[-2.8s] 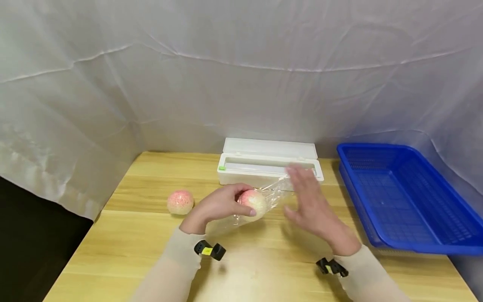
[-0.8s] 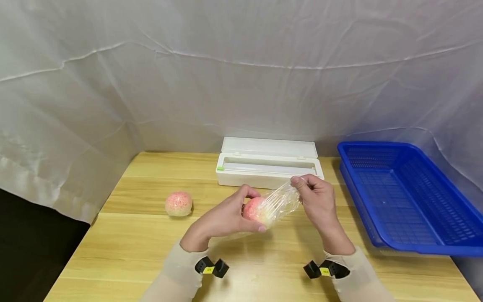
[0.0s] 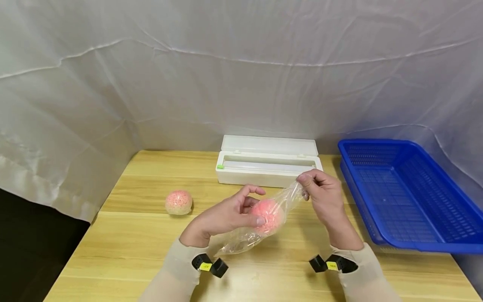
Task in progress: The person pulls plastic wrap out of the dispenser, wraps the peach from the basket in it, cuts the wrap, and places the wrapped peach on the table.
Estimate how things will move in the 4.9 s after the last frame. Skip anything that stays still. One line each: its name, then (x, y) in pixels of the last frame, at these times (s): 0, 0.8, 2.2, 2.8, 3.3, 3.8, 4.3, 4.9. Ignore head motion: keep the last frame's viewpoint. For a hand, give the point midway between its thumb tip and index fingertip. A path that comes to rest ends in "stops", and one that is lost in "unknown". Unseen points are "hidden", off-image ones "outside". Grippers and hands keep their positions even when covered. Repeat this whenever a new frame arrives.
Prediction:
pink and cream peach: (266, 216) (267, 209) (264, 208) (268, 210) (271, 217) (272, 223) (271, 199) (267, 202)
sheet of clear plastic wrap: (275, 213) (273, 206) (280, 197) (278, 202) (275, 210) (280, 215) (277, 189) (272, 185)
left hand: (266, 207) (270, 203) (265, 209) (269, 211) (270, 214) (265, 215) (258, 197) (276, 207)
right hand: (301, 178) (271, 190) (295, 180) (284, 184) (272, 196) (269, 206) (276, 189) (268, 193)

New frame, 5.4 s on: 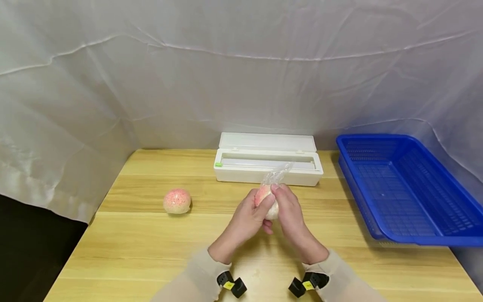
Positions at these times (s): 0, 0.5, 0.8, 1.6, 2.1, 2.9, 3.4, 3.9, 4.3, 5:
pink and cream peach: (267, 202) (265, 205) (255, 198) (254, 198) (257, 197) (269, 197) (269, 199) (263, 193) (262, 192) (267, 188)
sheet of clear plastic wrap: (273, 184) (267, 186) (260, 179) (261, 181) (259, 179) (268, 182) (270, 183) (263, 178) (263, 176) (277, 171)
left hand: (275, 197) (272, 195) (260, 190) (257, 189) (262, 190) (263, 192) (266, 195) (265, 186) (268, 194) (258, 179)
right hand: (272, 189) (270, 187) (258, 195) (256, 200) (259, 194) (274, 189) (274, 191) (274, 182) (273, 184) (281, 181)

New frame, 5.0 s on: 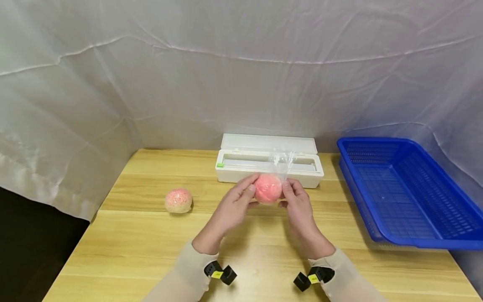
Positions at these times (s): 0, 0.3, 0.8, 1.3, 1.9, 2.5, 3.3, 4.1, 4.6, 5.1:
pink and cream peach: (268, 189) (264, 192) (258, 196) (253, 188) (244, 184) (246, 191) (247, 192) (254, 195) (257, 202) (259, 199)
sheet of clear plastic wrap: (278, 172) (280, 181) (277, 185) (273, 181) (270, 178) (272, 185) (272, 184) (276, 189) (279, 196) (280, 189)
left hand: (260, 180) (258, 183) (257, 188) (248, 180) (241, 175) (244, 183) (245, 184) (252, 185) (261, 197) (263, 196)
right hand: (282, 182) (276, 184) (290, 181) (296, 184) (302, 176) (302, 175) (307, 173) (297, 173) (300, 178) (299, 173)

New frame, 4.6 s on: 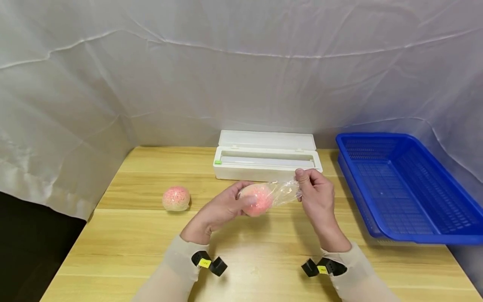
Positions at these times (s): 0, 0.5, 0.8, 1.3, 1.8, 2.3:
pink and cream peach: (255, 200) (257, 196) (263, 200) (267, 203) (259, 194) (265, 197)
sheet of clear plastic wrap: (278, 193) (278, 186) (286, 188) (289, 189) (279, 184) (279, 191)
left hand: (259, 194) (262, 193) (267, 196) (269, 201) (260, 194) (266, 198)
right hand: (299, 175) (298, 170) (283, 178) (283, 180) (295, 175) (285, 180)

